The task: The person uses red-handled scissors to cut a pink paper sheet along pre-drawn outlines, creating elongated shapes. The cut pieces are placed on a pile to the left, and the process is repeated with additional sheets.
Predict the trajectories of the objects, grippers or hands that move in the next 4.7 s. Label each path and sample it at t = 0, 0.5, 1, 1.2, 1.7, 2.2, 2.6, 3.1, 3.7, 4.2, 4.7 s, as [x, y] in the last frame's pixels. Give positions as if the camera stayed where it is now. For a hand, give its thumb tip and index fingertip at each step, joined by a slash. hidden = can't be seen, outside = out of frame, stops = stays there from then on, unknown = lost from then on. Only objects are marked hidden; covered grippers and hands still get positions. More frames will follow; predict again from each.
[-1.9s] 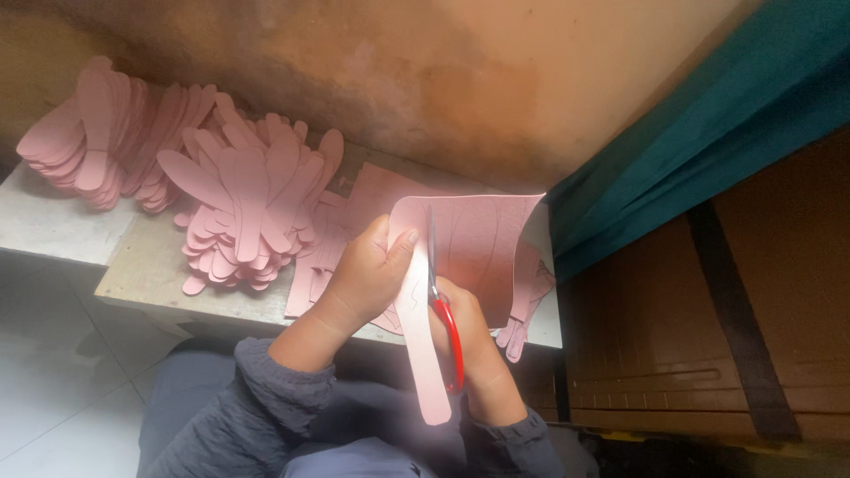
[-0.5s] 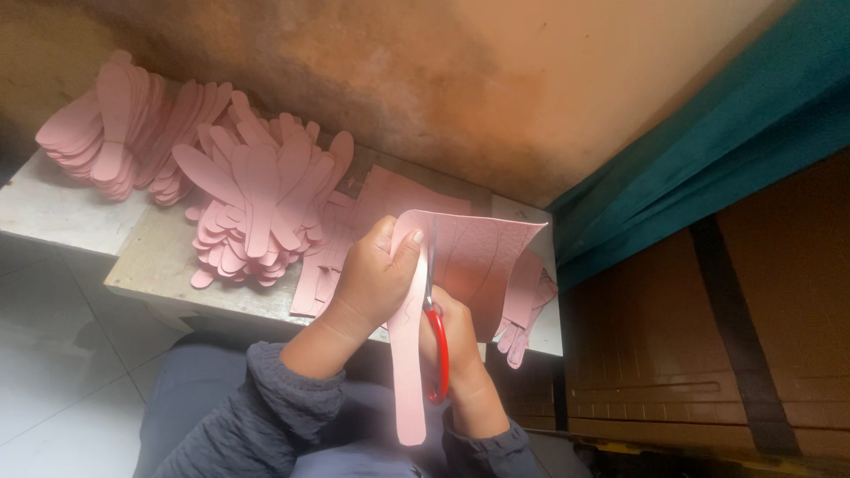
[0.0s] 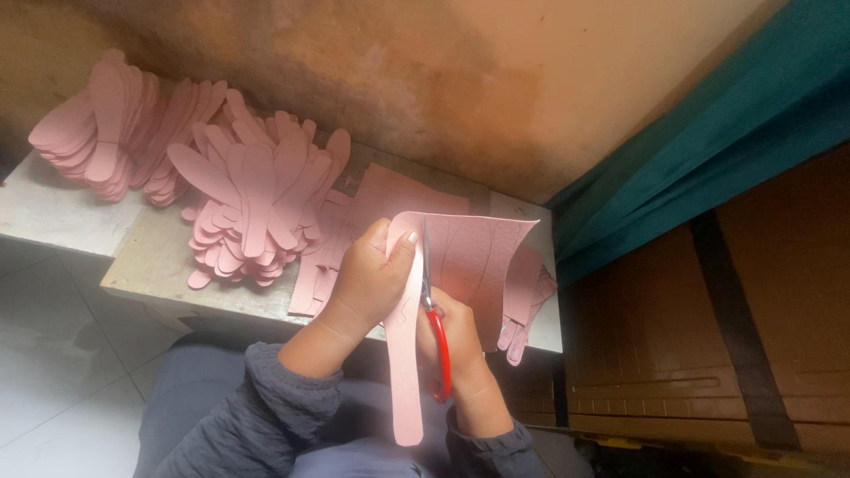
red-handled scissors: [429, 305] [435, 309] [433, 311] [433, 312] [440, 311] [439, 311] [435, 316] [433, 317] [435, 308] [436, 299] [438, 288]
pink paper sheet with drawn outlines: [470, 263] [475, 273] [471, 274] [470, 276] [481, 282] [475, 281] [469, 287] [465, 284] [463, 281] [460, 275] [457, 266]
elongated pink paper cutout: [402, 332] [405, 343] [402, 345] [400, 345] [399, 348] [393, 347] [386, 353] [385, 354] [384, 354] [375, 344] [357, 323]
left hand: [411, 235]/[399, 249] [419, 250]/[403, 264] [416, 252]/[406, 264] [416, 253]/[409, 263] [421, 264]/[415, 270] [417, 254]/[416, 261] [415, 260]/[418, 270] [413, 258]/[414, 270] [417, 261]/[421, 269] [415, 252]/[414, 266] [413, 242]/[418, 250]
right hand: [410, 303]/[401, 305] [413, 306]/[411, 305] [420, 307]/[416, 308] [423, 311]/[415, 304] [425, 311]/[420, 309] [425, 317]/[424, 321] [415, 325]/[412, 320] [418, 318]/[413, 321] [417, 314]/[414, 312] [420, 306]/[415, 304] [420, 295]/[419, 280]

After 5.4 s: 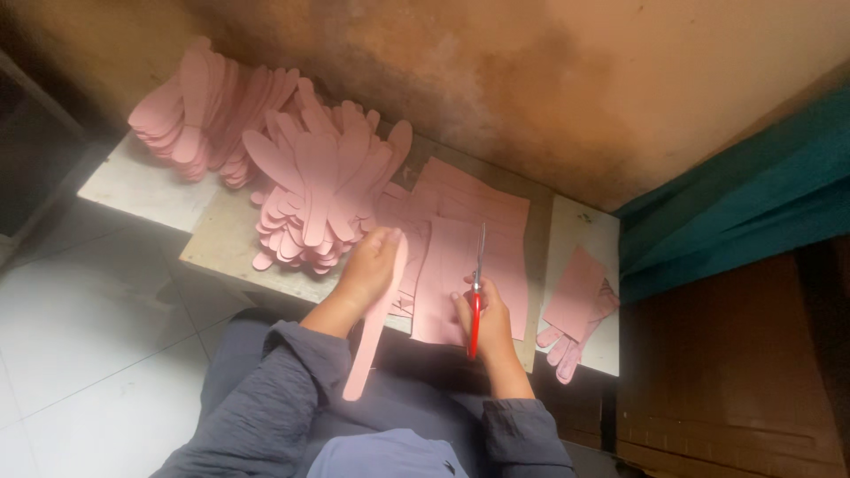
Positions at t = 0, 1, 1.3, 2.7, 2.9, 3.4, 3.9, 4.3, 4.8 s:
red-handled scissors: [477, 291] [448, 289] [499, 304] [561, 267] [525, 271] [546, 281] [515, 301] [606, 304] [587, 310]
pink paper sheet with drawn outlines: [467, 279] [467, 279] [460, 285] [486, 169] [484, 164] [494, 174] [463, 214] [478, 278] [456, 313]
elongated pink paper cutout: [377, 312] [316, 202] stops
left hand: [401, 231]/[402, 236] [364, 298]/[381, 314] [428, 301]/[406, 280] [437, 251]/[458, 241] [432, 255]/[453, 241] [428, 259]/[448, 242] [418, 244]/[432, 223] [428, 280]/[443, 261] [444, 284]/[457, 272]
right hand: [454, 297]/[466, 281] [434, 295]/[447, 279] [487, 310]/[499, 302] [525, 259]/[541, 239] [488, 274]/[505, 249] [505, 280]/[527, 252] [482, 302]/[501, 272] [577, 295]/[587, 284] [542, 298]/[561, 282]

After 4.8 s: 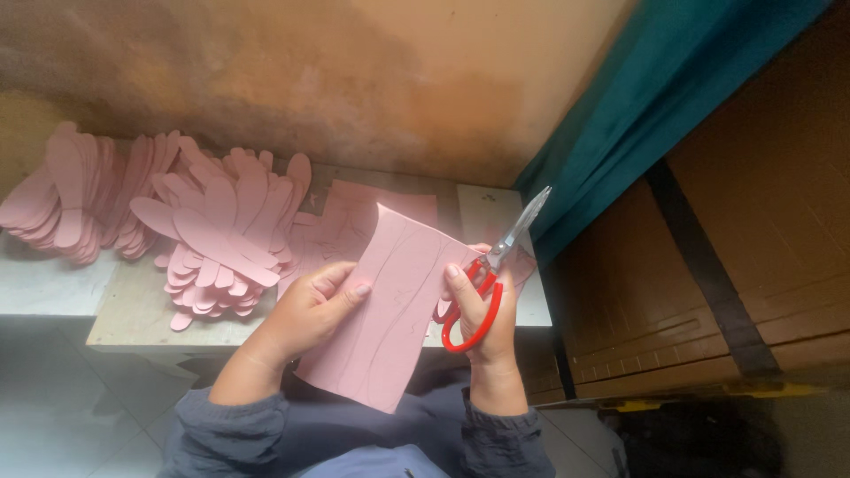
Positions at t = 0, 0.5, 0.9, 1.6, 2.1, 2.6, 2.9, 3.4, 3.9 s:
red-handled scissors: [490, 267] [451, 270] [465, 274] [418, 299] [420, 299] [426, 301] [427, 306] [427, 311] [423, 313]
pink paper sheet with drawn outlines: [386, 308] [366, 241] [312, 151] [323, 162] [316, 176] [322, 173] [333, 166] [343, 163] [348, 169]
left hand: [366, 284]/[378, 271] [339, 262]/[352, 241] [352, 247]/[359, 248] [377, 244]/[383, 250] [384, 252]/[392, 254] [385, 251]/[387, 258] [383, 251]/[382, 258] [378, 256]/[377, 256] [374, 265]/[380, 261]
right hand: [450, 268]/[464, 250] [419, 280]/[432, 257] [425, 276]/[444, 247] [389, 308]/[387, 287] [401, 301]/[395, 292] [410, 308]/[400, 285] [411, 312]/[400, 290] [415, 319]/[398, 302] [413, 326]/[401, 308]

